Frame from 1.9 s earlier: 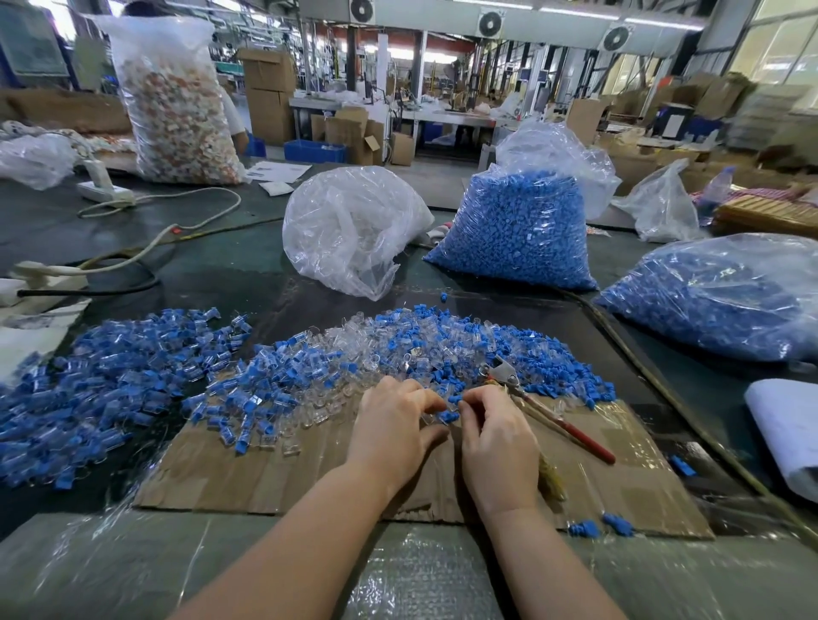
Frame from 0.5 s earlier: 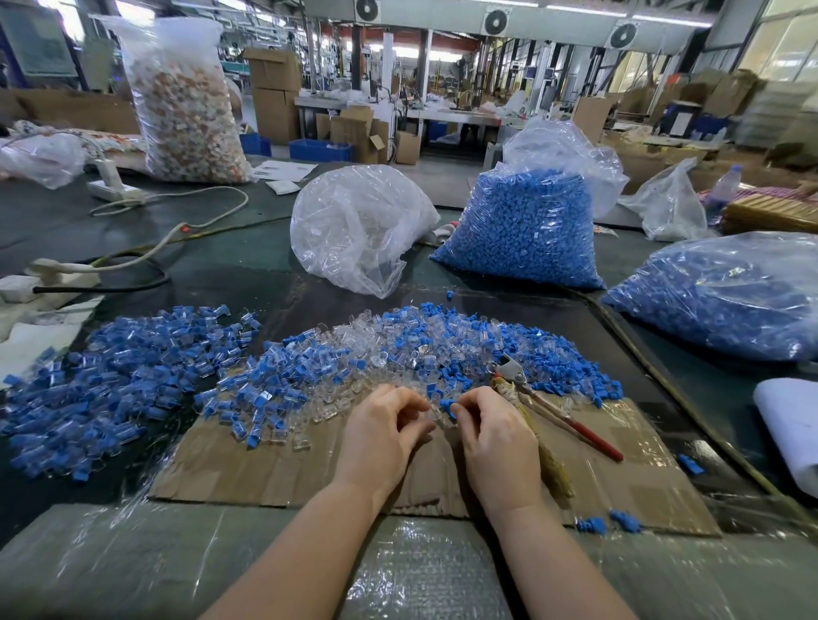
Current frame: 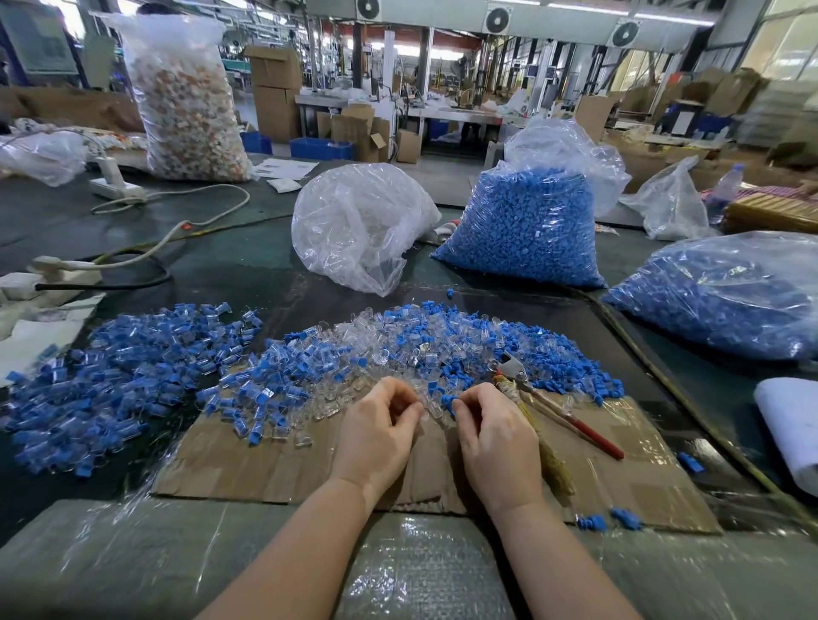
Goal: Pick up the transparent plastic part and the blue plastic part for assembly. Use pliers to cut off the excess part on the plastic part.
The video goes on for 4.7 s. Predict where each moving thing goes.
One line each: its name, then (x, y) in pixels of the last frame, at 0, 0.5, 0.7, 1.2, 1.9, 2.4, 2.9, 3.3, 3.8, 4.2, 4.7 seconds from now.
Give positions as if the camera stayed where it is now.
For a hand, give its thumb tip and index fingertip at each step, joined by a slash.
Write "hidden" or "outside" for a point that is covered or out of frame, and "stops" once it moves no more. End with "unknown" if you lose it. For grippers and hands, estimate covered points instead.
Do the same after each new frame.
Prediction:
pliers with red and yellow taped handles: (546, 415) (546, 415) (546, 415) (546, 415) (524, 394) (486, 388) (450, 409) (449, 404) (453, 407) (511, 400) (515, 402)
small blue plastic part: (452, 409) (433, 412) (436, 412) (430, 413) hidden hidden hidden hidden hidden hidden hidden
small transparent plastic part: hidden (419, 412) (425, 418) (420, 410) (402, 396) (409, 377) (401, 370) (402, 370) (404, 373) hidden hidden
left hand: (421, 403)/(424, 406) (419, 406)/(427, 402) (427, 412)/(434, 407) (421, 406)/(431, 400) (419, 399)/(420, 393) (413, 372)/(412, 366) (396, 365)/(398, 361) (394, 362)/(396, 360) (397, 363)/(399, 360) (294, 338)/(301, 335) (382, 374)/(385, 363)
right hand: (454, 403)/(457, 413) (435, 418)/(448, 431) (434, 420)/(448, 432) (423, 422)/(425, 404) (510, 398)/(556, 384) (471, 387)/(489, 413) (453, 433)/(446, 430) (448, 419)/(438, 427) (439, 421)/(438, 432) (503, 410)/(519, 368) (500, 408)/(525, 371)

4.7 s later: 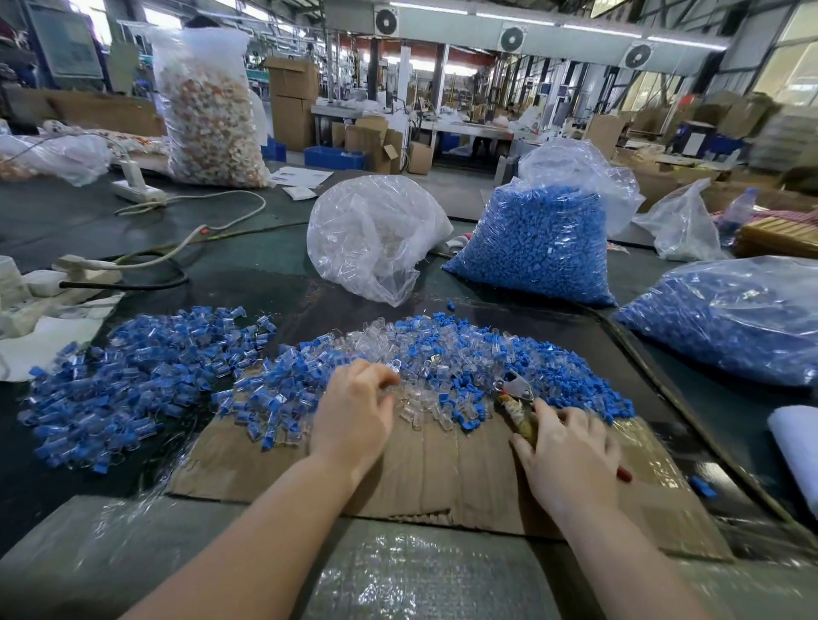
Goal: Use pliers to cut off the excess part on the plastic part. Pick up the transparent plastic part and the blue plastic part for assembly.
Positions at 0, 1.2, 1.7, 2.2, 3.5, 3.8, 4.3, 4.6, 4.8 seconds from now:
pliers with red and yellow taped handles: (527, 418) (555, 432) (555, 432) (555, 432) (555, 432) (555, 432) (555, 432) (555, 432) (543, 420)
small blue plastic part: hidden hidden hidden (464, 420) (442, 427) (438, 424) (440, 423) hidden hidden
small transparent plastic part: hidden hidden hidden hidden (433, 431) (428, 424) (432, 423) (410, 409) (411, 405)
left hand: (395, 384)/(398, 373) (435, 415)/(439, 408) (439, 427)/(437, 410) (439, 423)/(437, 427) (436, 426)/(441, 422) (430, 420)/(438, 417) (436, 423)/(437, 420) (429, 416)/(429, 411) (427, 412)/(428, 406)
right hand: (510, 424)/(536, 387) (473, 423)/(462, 415) (471, 424)/(464, 419) (464, 418)/(464, 427) (440, 435)/(457, 447) (436, 431)/(445, 424) (434, 436)/(440, 416) (505, 417)/(557, 395) (519, 426)/(560, 406)

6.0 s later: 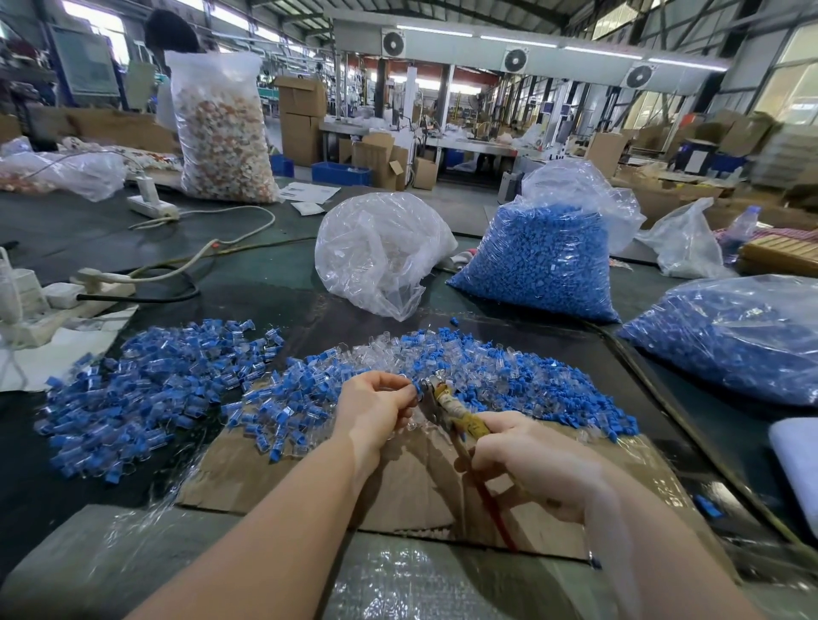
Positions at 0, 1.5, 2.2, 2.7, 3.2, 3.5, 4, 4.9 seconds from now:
pliers with red and yellow taped handles: (465, 431) (540, 432) (563, 447) stops
left hand: (410, 393)/(411, 388) (360, 385)/(364, 363) (458, 433)/(455, 421) (440, 423)/(444, 410) (444, 426)/(448, 414) (443, 423)/(445, 414) (439, 426)/(447, 418) (432, 425)/(441, 421)
right hand: (475, 468)/(458, 455) (520, 436)/(555, 399) (479, 433)/(467, 416) (479, 439)/(472, 424) (463, 425)/(457, 423) (460, 423)/(458, 423) (449, 426)/(464, 435) (447, 438)/(447, 428)

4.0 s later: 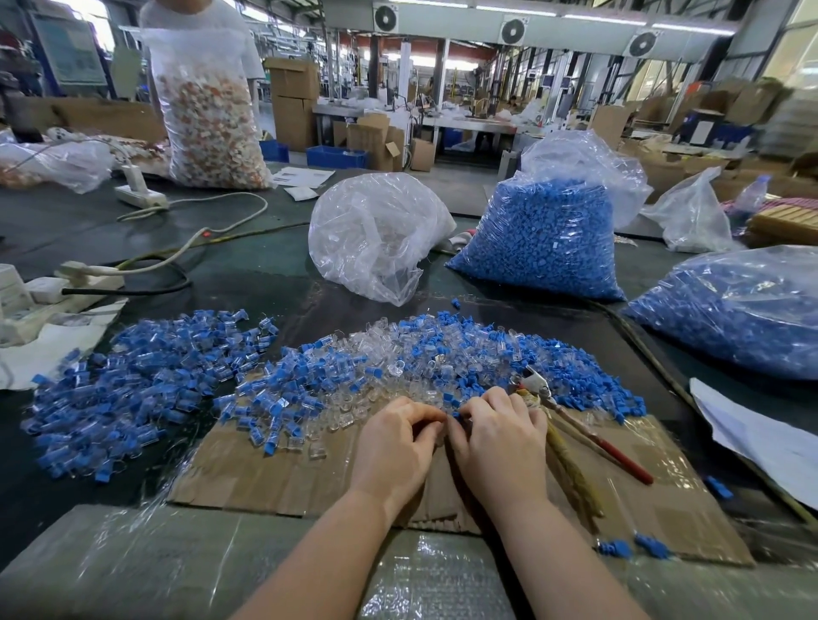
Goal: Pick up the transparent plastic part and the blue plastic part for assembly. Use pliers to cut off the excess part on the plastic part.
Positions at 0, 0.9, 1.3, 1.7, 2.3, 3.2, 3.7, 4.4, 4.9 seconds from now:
pliers with red and yellow taped handles: (567, 433) (567, 433) (567, 433) (567, 433) (567, 433) (567, 433) (543, 414) (463, 417) (462, 416)
small transparent plastic part: hidden (437, 413) (433, 414) (435, 412) (437, 421) (434, 410) (428, 396) (414, 382) (414, 381)
left hand: (439, 414)/(447, 405) (431, 412)/(440, 408) (429, 412)/(438, 409) (431, 411)/(440, 404) (437, 416)/(449, 412) (434, 413)/(442, 409) (428, 399)/(428, 395) (406, 377)/(407, 377) (406, 375)/(407, 373)
right hand: (450, 413)/(466, 421) (447, 425)/(448, 415) (438, 421)/(445, 426) (444, 425)/(457, 439) (442, 439)/(457, 454) (487, 407)/(498, 389) (534, 421)/(561, 418) (461, 433)/(456, 438) (458, 429)/(447, 438)

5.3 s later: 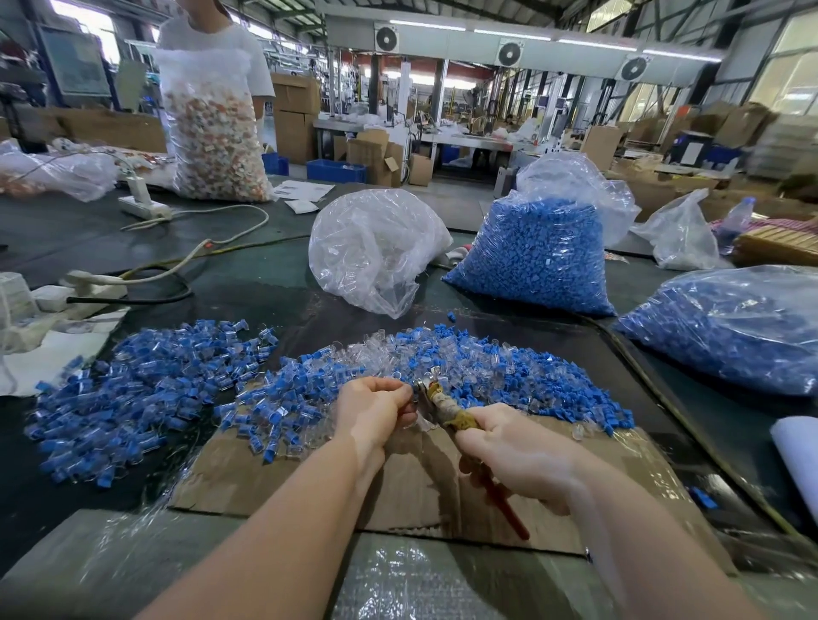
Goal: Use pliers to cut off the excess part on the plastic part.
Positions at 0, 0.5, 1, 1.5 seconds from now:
pliers with red and yellow taped handles: (460, 426) (455, 425) (511, 421) (526, 425)
left hand: (405, 391)/(407, 389) (400, 388)/(401, 387) (353, 374)/(361, 371) (353, 376)/(350, 354)
right hand: (456, 434)/(461, 446) (439, 445)/(433, 456) (499, 419)/(517, 386) (510, 428)/(539, 391)

